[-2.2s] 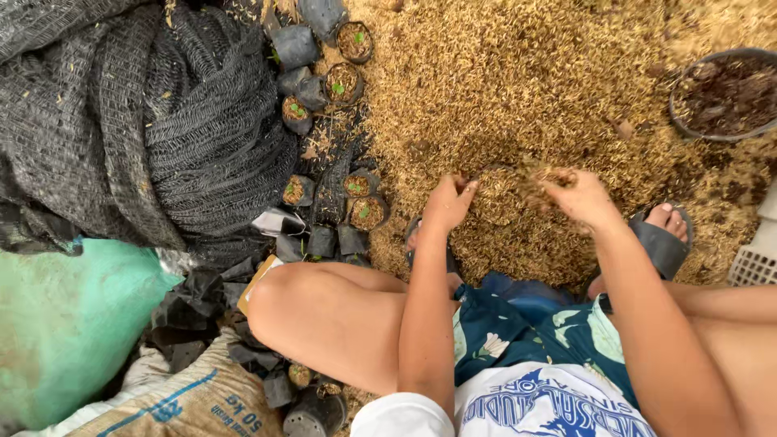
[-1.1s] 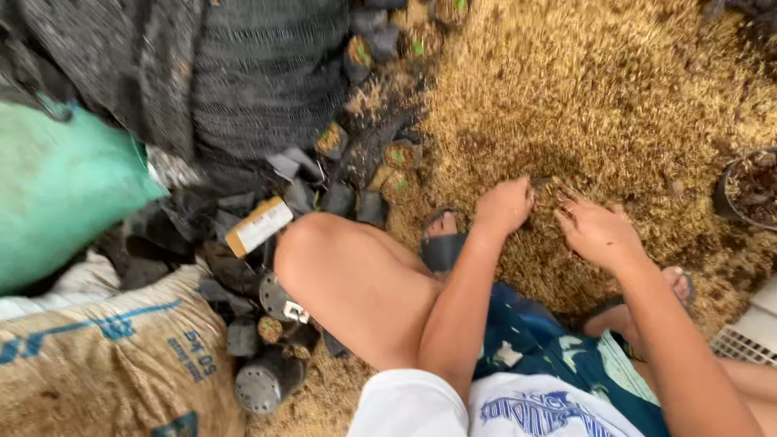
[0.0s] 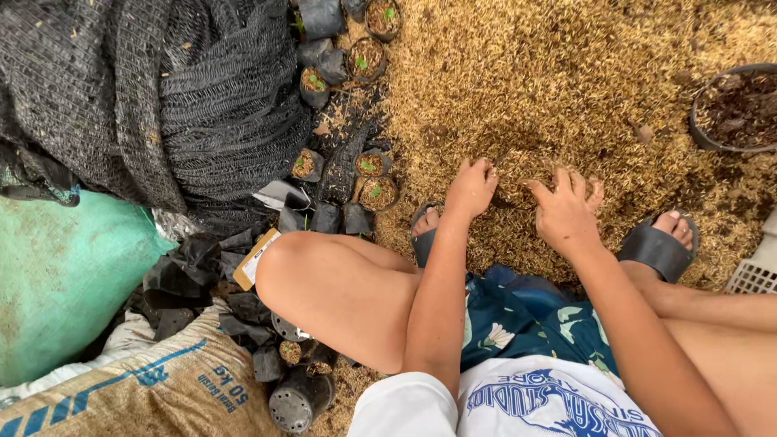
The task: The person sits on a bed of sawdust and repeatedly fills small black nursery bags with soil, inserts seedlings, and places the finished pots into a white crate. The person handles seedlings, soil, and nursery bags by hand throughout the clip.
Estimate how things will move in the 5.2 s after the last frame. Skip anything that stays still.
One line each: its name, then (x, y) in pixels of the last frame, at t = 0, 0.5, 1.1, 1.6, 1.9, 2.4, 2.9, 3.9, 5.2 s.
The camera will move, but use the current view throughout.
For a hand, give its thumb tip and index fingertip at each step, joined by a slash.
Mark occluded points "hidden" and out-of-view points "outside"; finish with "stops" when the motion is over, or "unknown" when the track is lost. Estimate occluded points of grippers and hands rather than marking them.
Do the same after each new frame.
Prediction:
small black nursery bag: (376, 194) (376, 194) (376, 194) (376, 194) (376, 194) (345, 151) (299, 89) (579, 114) (568, 123)
green seedling with soil root ball: (376, 192) (376, 192) (376, 192) (376, 192) (376, 192) (349, 150) (306, 84) (614, 102) (581, 165)
left hand: (497, 173)/(488, 169) (499, 179)/(491, 173) (499, 184)/(492, 177) (494, 169)/(481, 172) (302, 149)/(287, 145) (379, 192)/(367, 207) (291, 108)/(286, 112) (555, 96)/(572, 94) (591, 140)/(570, 88)
right hand: (544, 204)/(531, 181) (543, 205)/(524, 187) (541, 201)/(527, 192) (560, 189)/(554, 173) (625, 164)/(624, 141) (636, 150)/(635, 129) (563, 171)/(587, 122) (566, 154)/(634, 83) (625, 129)/(582, 112)

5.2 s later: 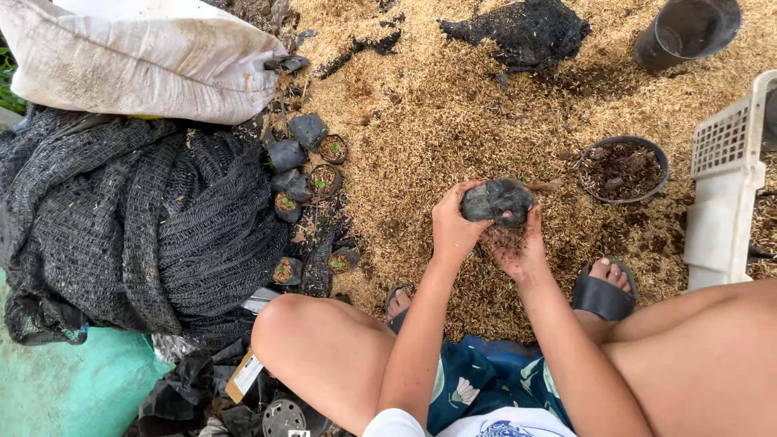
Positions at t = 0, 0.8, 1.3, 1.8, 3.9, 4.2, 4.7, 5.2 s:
small black nursery bag: (498, 202) (500, 210) (315, 186) (311, 363) (343, 329) hidden hidden hidden
green seedling with soil root ball: (506, 235) (513, 241) (515, 214) (533, 188) hidden (542, 188) (535, 196) (546, 188)
left hand: (508, 215)/(482, 180) (474, 213)/(472, 204) (287, 211)/(280, 209) (275, 373)/(272, 376) (518, 144)/(507, 156) (485, 165)/(501, 162) (495, 178)/(508, 172) (517, 186)/(518, 176)
right hand: (534, 202)/(504, 192) (554, 204)/(509, 195) (541, 201)/(520, 195) (566, 183)/(565, 186) (555, 182)/(569, 148) (530, 199)/(543, 162) (519, 208)/(531, 181) (529, 200)/(541, 181)

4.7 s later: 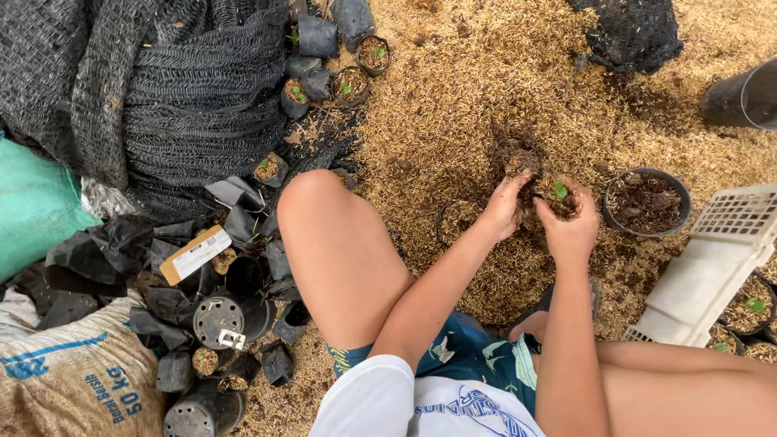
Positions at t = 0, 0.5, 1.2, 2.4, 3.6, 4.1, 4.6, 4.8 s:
green seedling with soil root ball: (559, 197) (572, 194) (523, 186) (547, 193) (518, 210) (511, 219) (545, 209) (543, 210)
left hand: (528, 163)/(537, 162) (545, 180)/(547, 171) (508, 182)/(511, 170) (519, 183)/(526, 177) (460, 198)/(456, 185) (460, 211)/(462, 197) (473, 262)/(465, 231) (447, 245)/(461, 225)
right hand: (537, 202)/(560, 181) (549, 198)/(568, 185) (524, 199)/(530, 184) (532, 195)/(537, 182) (504, 213)/(502, 200) (498, 221)/(497, 208) (530, 210)/(530, 197) (530, 212)/(531, 199)

